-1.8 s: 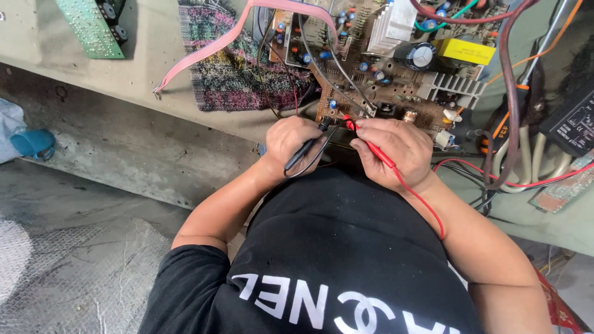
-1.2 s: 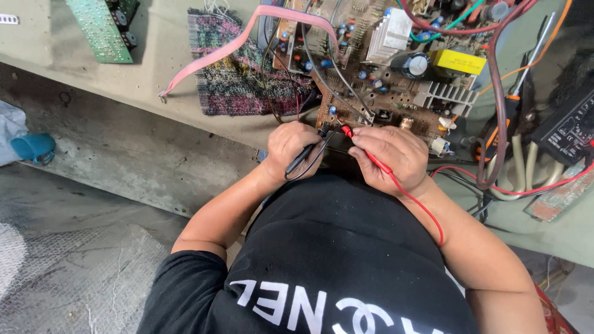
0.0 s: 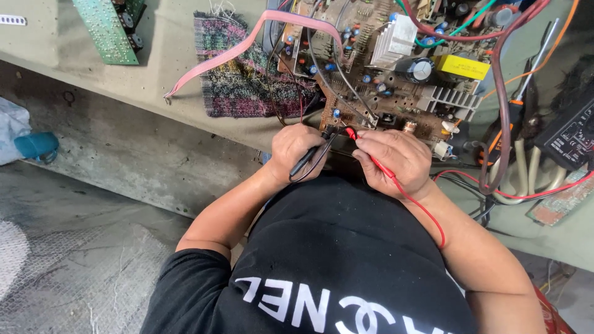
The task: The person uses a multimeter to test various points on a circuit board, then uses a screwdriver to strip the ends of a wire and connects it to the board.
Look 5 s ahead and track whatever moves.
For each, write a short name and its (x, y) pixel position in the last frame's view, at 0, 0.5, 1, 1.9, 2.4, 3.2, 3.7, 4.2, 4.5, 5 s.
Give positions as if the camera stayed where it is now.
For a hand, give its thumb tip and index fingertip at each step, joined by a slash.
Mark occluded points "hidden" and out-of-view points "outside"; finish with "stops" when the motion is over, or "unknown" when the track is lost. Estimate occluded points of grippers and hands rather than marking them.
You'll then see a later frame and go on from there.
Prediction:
red multimeter probe: (372, 157) (371, 157) (375, 157) (378, 158) (378, 159) (343, 118) (346, 112) (346, 114) (349, 110) (363, 119)
black multimeter probe: (308, 156) (309, 155) (308, 154) (314, 151) (311, 154) (294, 116) (296, 117) (296, 118) (299, 120) (303, 116)
left hand: (325, 143)/(324, 143) (325, 142)/(325, 143) (324, 141)/(323, 141) (332, 142)/(332, 138) (329, 147)/(330, 143) (312, 107)/(308, 102) (313, 110)/(311, 103) (313, 110)/(312, 105) (316, 110)/(315, 105) (318, 107)/(312, 105)
right hand: (357, 149)/(353, 143) (356, 149)/(354, 145) (360, 149)/(357, 144) (360, 148)/(359, 145) (361, 149)/(359, 145) (326, 105)/(328, 107) (334, 99)/(329, 101) (334, 101)/(329, 104) (339, 103)/(336, 103) (353, 103)/(349, 104)

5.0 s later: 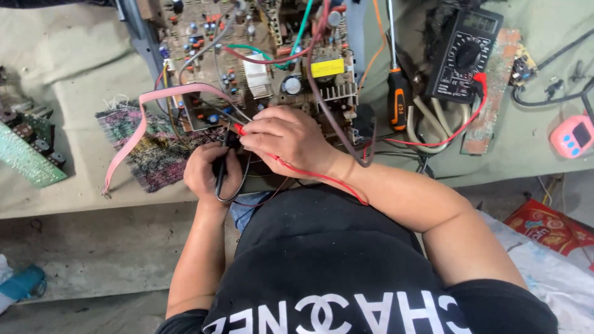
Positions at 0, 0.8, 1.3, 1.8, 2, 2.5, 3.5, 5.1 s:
red multimeter probe: (261, 148) (254, 147) (249, 152) (247, 152) (247, 155) (268, 167) (497, 175) (399, 131)
black multimeter probe: (222, 162) (220, 167) (219, 167) (218, 169) (218, 172) (227, 206) (528, 185) (407, 128)
pink ribbon cable: (145, 104) (145, 104) (145, 104) (145, 104) (145, 104) (145, 104) (145, 104) (65, 142)
left hand: (231, 150)/(225, 150) (232, 152)/(227, 151) (231, 156)/(226, 152) (229, 157)/(226, 153) (228, 156)/(225, 154) (241, 191)/(237, 190) (211, 170)/(203, 164) outside
right hand: (245, 140)/(243, 141) (242, 146)/(238, 147) (232, 149)/(228, 149) (231, 148)/(228, 150) (231, 152)/(228, 154) (260, 192)/(246, 189) (495, 164)/(461, 175) (401, 121)/(380, 110)

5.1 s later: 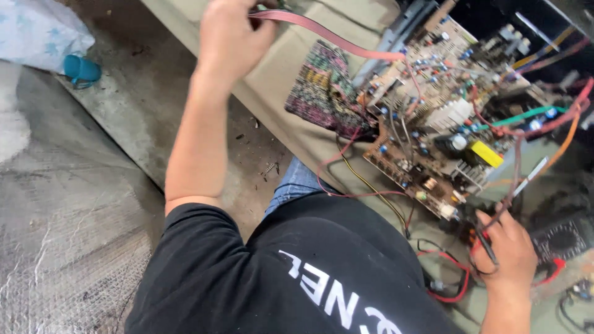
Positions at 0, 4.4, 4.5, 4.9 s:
red multimeter probe: (477, 239) (488, 219) stops
black multimeter probe: (486, 243) (491, 264) stops
pink ribbon cable: (329, 37) hidden hidden (406, 95)
screwdriver with clear and red handle: hidden outside outside (571, 262)
right hand: (486, 235)/(479, 214) outside outside outside

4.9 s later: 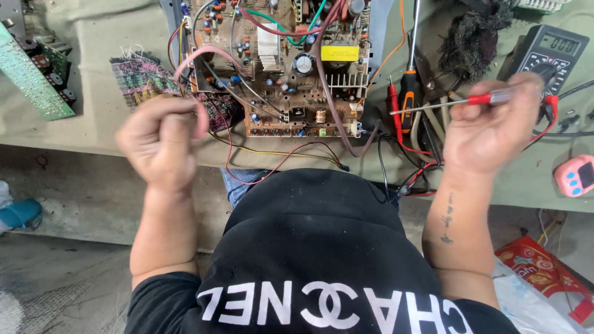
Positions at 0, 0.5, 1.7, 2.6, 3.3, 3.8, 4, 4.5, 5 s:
pink ribbon cable: (183, 72) (204, 108) (185, 118) (220, 125) (228, 124) (220, 125) (212, 122) (207, 123) (206, 123)
screwdriver with clear and red handle: (473, 100) (457, 155) (366, 173) (359, 168) stops
left hand: (177, 110)/(190, 103) (275, 130)/(278, 84) (316, 174)/(320, 171) (326, 168)/(326, 163) (320, 161)/(320, 155) (320, 162)/(318, 162) (310, 153)/(310, 153) (314, 159)/(310, 160) (313, 155)/(314, 149)
right hand: (533, 87)/(516, 85) (517, 155)/(474, 157) (337, 168)/(339, 163) (324, 171)/(333, 161) (327, 165)/(331, 160) (328, 162)/(333, 162) (330, 161)/(330, 162) (323, 161)/(330, 161) (323, 163)/(333, 163)

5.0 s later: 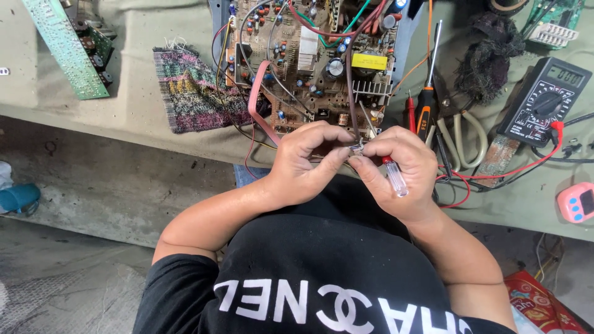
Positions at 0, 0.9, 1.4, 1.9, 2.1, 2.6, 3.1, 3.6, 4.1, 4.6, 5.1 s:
pink ribbon cable: (252, 104) (238, 93) (250, 103) (232, 87) (229, 85) (229, 88) (240, 98) (228, 79) (231, 82) (241, 100) (236, 97)
screwdriver with clear and red handle: (387, 160) (398, 148) (395, 153) (417, 139) (405, 147) (403, 147) (406, 143) (416, 151) (400, 144) (403, 143) (415, 141)
left hand: (347, 144)/(349, 139) (348, 149)/(348, 150) (352, 156)/(360, 163) (342, 142)/(348, 135) (336, 142)/(348, 133) (346, 140)/(353, 138) (343, 146)/(350, 150) (334, 147)/(344, 137) (337, 150)/(348, 142) (349, 141)/(356, 147) (348, 140)/(353, 143)
right hand: (354, 154)/(362, 156) (362, 144)/(363, 138) (360, 156)/(361, 160) (383, 135)/(384, 136) (370, 146)/(370, 140) (365, 139)/(365, 139) (376, 156)/(366, 146) (381, 137)/(374, 135) (362, 133)/(362, 139) (368, 134)/(364, 141) (376, 137)/(376, 132)

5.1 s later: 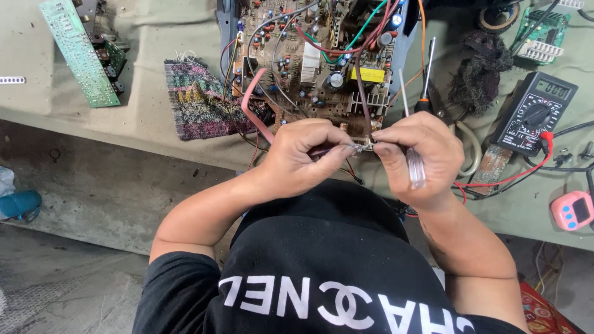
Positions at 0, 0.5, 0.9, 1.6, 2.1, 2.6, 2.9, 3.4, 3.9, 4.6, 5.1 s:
pink ribbon cable: (245, 105) (243, 90) (243, 98) (252, 109) (241, 99) (239, 98) (241, 98) (251, 108) (242, 95) (256, 114) (248, 108)
screwdriver with clear and red handle: (411, 147) (398, 154) (401, 152) (410, 155) (402, 148) (399, 145) (399, 147) (395, 146) (401, 148) (401, 151) (401, 145)
left hand: (349, 145)/(353, 148) (342, 162)/(350, 150) (352, 154)/(357, 144) (348, 143)/(355, 151) (340, 135)/(346, 135) (352, 145)/(356, 142) (357, 147)/(362, 146) (355, 145)/(357, 150) (345, 148)/(354, 142) (355, 157)/(355, 162) (350, 145)/(355, 145)
right hand: (375, 142)/(375, 138) (363, 148)/(366, 159) (369, 139)/(369, 156) (373, 153)/(371, 150) (365, 145)/(365, 139) (364, 141)/(366, 139) (364, 143)/(366, 143) (364, 141)/(364, 142) (367, 147)/(367, 140) (364, 146)/(367, 148) (365, 143)/(366, 137)

